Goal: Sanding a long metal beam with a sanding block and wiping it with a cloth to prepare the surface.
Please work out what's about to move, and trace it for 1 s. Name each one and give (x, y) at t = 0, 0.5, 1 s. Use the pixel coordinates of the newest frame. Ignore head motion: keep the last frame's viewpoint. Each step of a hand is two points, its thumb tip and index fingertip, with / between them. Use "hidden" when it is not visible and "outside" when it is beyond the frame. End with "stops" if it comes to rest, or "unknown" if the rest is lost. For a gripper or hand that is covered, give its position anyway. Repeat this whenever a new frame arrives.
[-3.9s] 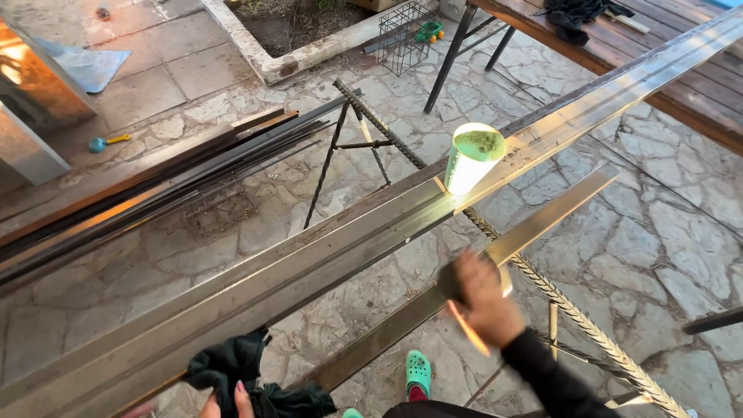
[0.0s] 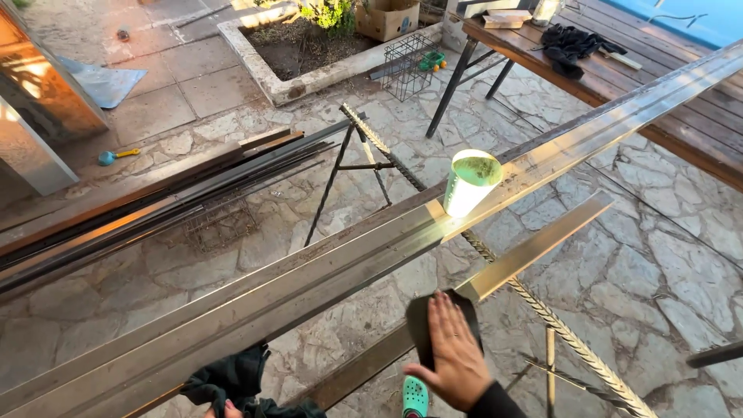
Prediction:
dark sandpaper sheet: (441, 323) (472, 295) (427, 317)
right hand: (411, 354)/(440, 291) (431, 321)/(464, 275) (389, 351)/(425, 286)

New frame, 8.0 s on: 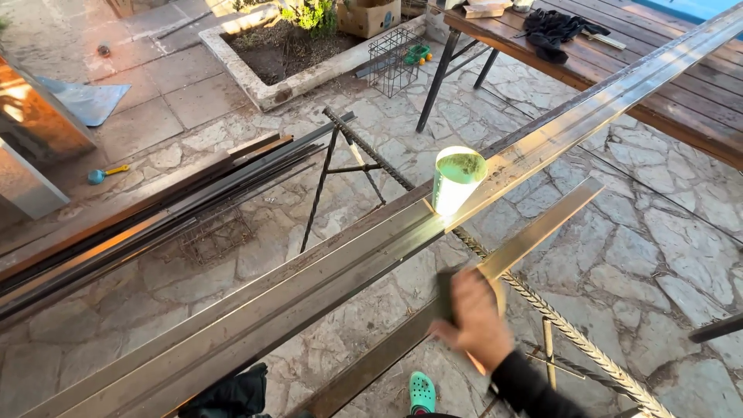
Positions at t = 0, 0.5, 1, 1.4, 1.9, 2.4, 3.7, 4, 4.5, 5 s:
dark sandpaper sheet: (464, 294) (475, 269) (422, 334) (406, 350) (437, 313) (391, 335) (437, 324) (375, 367) (359, 377) (394, 350)
right hand: (431, 324)/(453, 273) (440, 280)/(474, 241) (397, 400)/(403, 311) outside/(390, 327) (410, 353)/(431, 291) (354, 382)/(380, 311) (403, 365)/(428, 304) outside/(366, 338) outside/(349, 351) (356, 402)/(381, 332)

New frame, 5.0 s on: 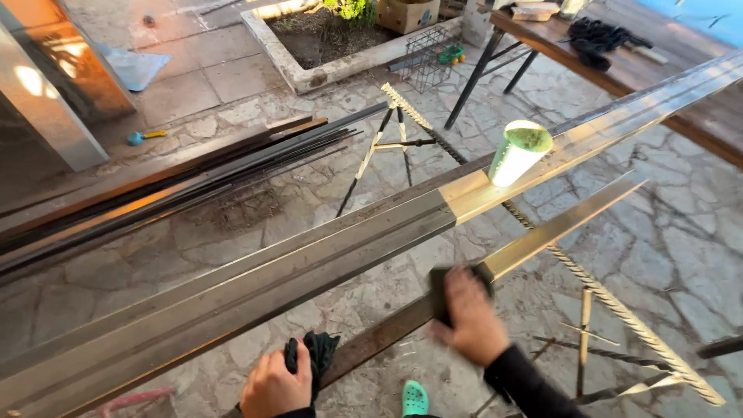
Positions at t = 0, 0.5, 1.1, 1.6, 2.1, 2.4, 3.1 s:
dark sandpaper sheet: (457, 291) (466, 279) (447, 299) (467, 273) (426, 310) (453, 282) (492, 252)
right hand: (420, 332)/(444, 276) (428, 310)/(455, 261) (410, 334)/(438, 278) (420, 300)/(453, 252) (399, 339)/(422, 281) (417, 315)/(448, 262) (451, 276)/(487, 238)

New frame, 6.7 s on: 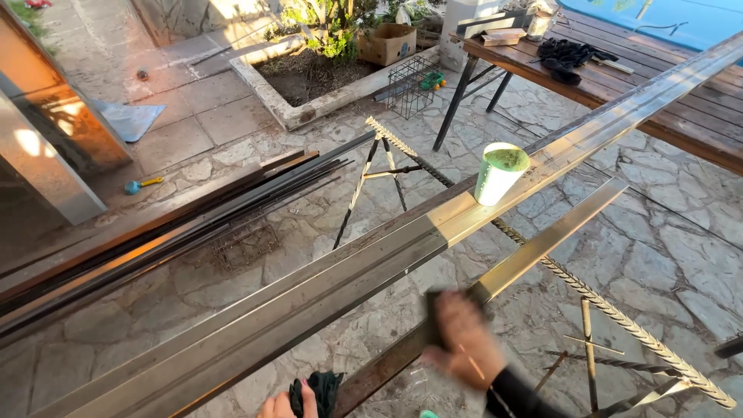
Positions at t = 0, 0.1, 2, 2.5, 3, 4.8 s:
dark sandpaper sheet: (453, 316) (490, 280) (504, 268) (549, 238) (434, 318) (530, 149)
right hand: (425, 346)/(443, 291) (454, 289)/(489, 257) (471, 281)/(509, 248) (506, 237)/(544, 221) (402, 360)/(420, 297) (566, 129)/(557, 116)

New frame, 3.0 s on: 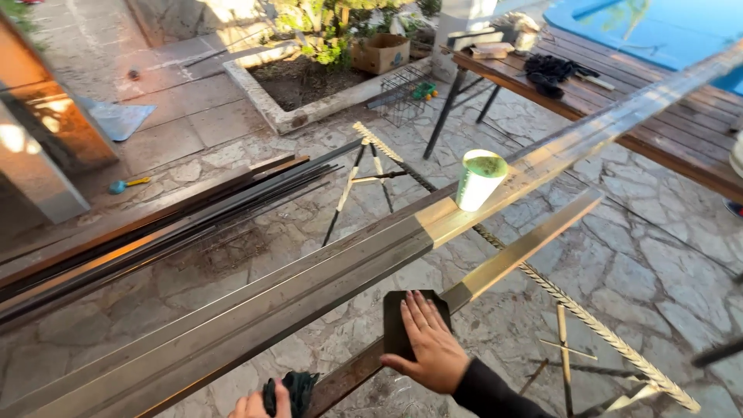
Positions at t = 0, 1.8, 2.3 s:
dark sandpaper sheet: (413, 322) (508, 157) (492, 158)
right hand: (380, 362)/(401, 300) (542, 140)/(534, 127) (506, 145)/(495, 140)

